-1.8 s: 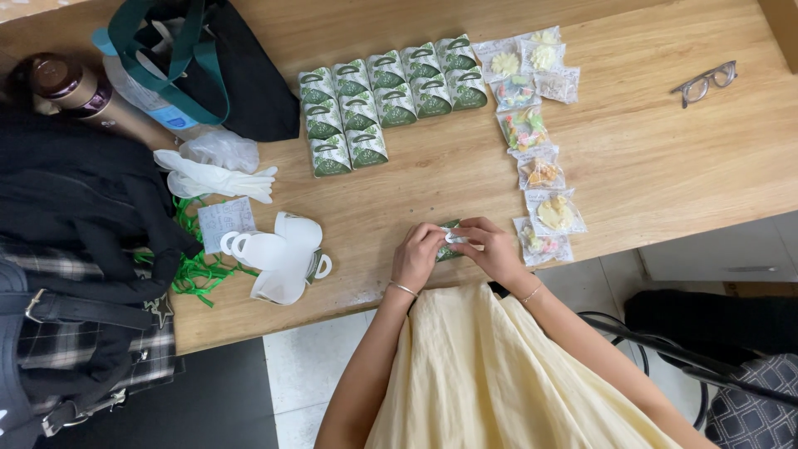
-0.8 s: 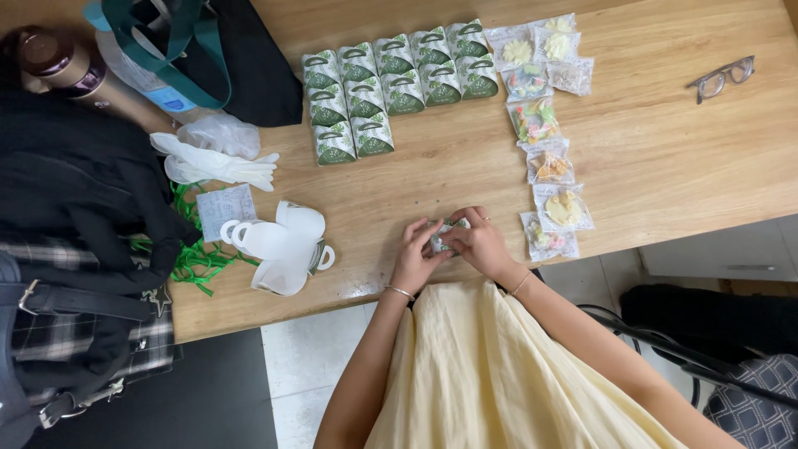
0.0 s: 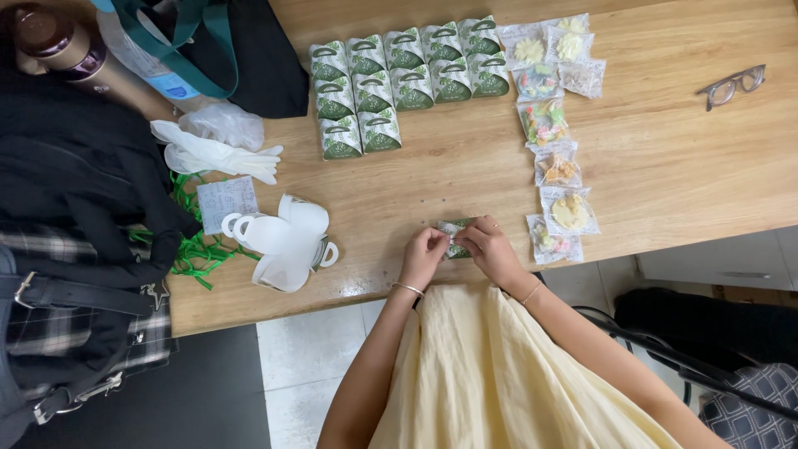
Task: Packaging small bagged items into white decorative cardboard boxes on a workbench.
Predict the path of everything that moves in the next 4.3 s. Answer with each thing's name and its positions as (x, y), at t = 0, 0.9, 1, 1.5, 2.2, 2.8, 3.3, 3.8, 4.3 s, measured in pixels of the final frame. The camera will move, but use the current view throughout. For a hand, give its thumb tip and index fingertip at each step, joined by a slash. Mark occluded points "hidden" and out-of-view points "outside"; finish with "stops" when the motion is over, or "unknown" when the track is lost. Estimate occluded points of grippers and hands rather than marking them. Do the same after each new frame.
green and white folded gift box: (454, 238) (426, 136) (418, 129) (411, 129) (418, 138) stops
white petal-shaped unfolded box: (287, 242) (287, 242) (287, 242) (287, 242) (287, 242) (275, 237) (241, 233) (415, 206) (448, 218)
left hand: (449, 237)/(445, 242) (431, 249)/(429, 252) (432, 249)/(428, 252) (431, 248)/(427, 252) (299, 282)/(262, 256) (303, 261)/(293, 260) (251, 255)/(236, 252) (426, 248)/(438, 229) (476, 253)/(467, 246)
right hand: (460, 244)/(458, 239) (432, 134)/(430, 132) (424, 128)/(422, 125) (413, 125)/(414, 122) (439, 219)/(432, 211) (441, 238)/(432, 235) (445, 240)/(436, 237) (472, 236)/(464, 232) (518, 236)/(513, 231)

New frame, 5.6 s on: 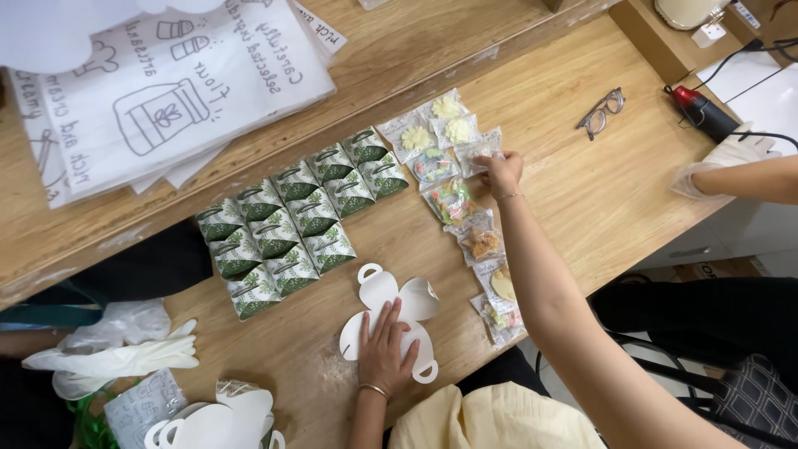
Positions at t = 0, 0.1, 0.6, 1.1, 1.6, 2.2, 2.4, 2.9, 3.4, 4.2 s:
white petal-shaped unfolded box: (390, 319) (391, 320) (395, 320) (389, 399) stops
printed clear bag with pale item: (478, 153) (478, 156) (468, 206) (387, 375) outside (401, 442) (382, 410) (396, 422) (413, 447) (429, 429)
left hand: (415, 339)/(405, 331) (415, 340)/(405, 332) (395, 311)/(389, 300) (394, 356)/(373, 316) (426, 398)/(393, 354) (421, 411)/(399, 367) (404, 394)/(370, 351) (394, 389)/(384, 353) (435, 424)/(408, 372) (444, 423)/(410, 353)
right hand: (474, 157)/(490, 156) (478, 160)/(496, 156) (474, 217)/(482, 197) (396, 374)/(399, 310) (392, 392)/(401, 381) (406, 375)/(400, 358) (419, 351)/(418, 335) (448, 342)/(453, 311) (411, 352)/(415, 352) (414, 337)/(395, 338)

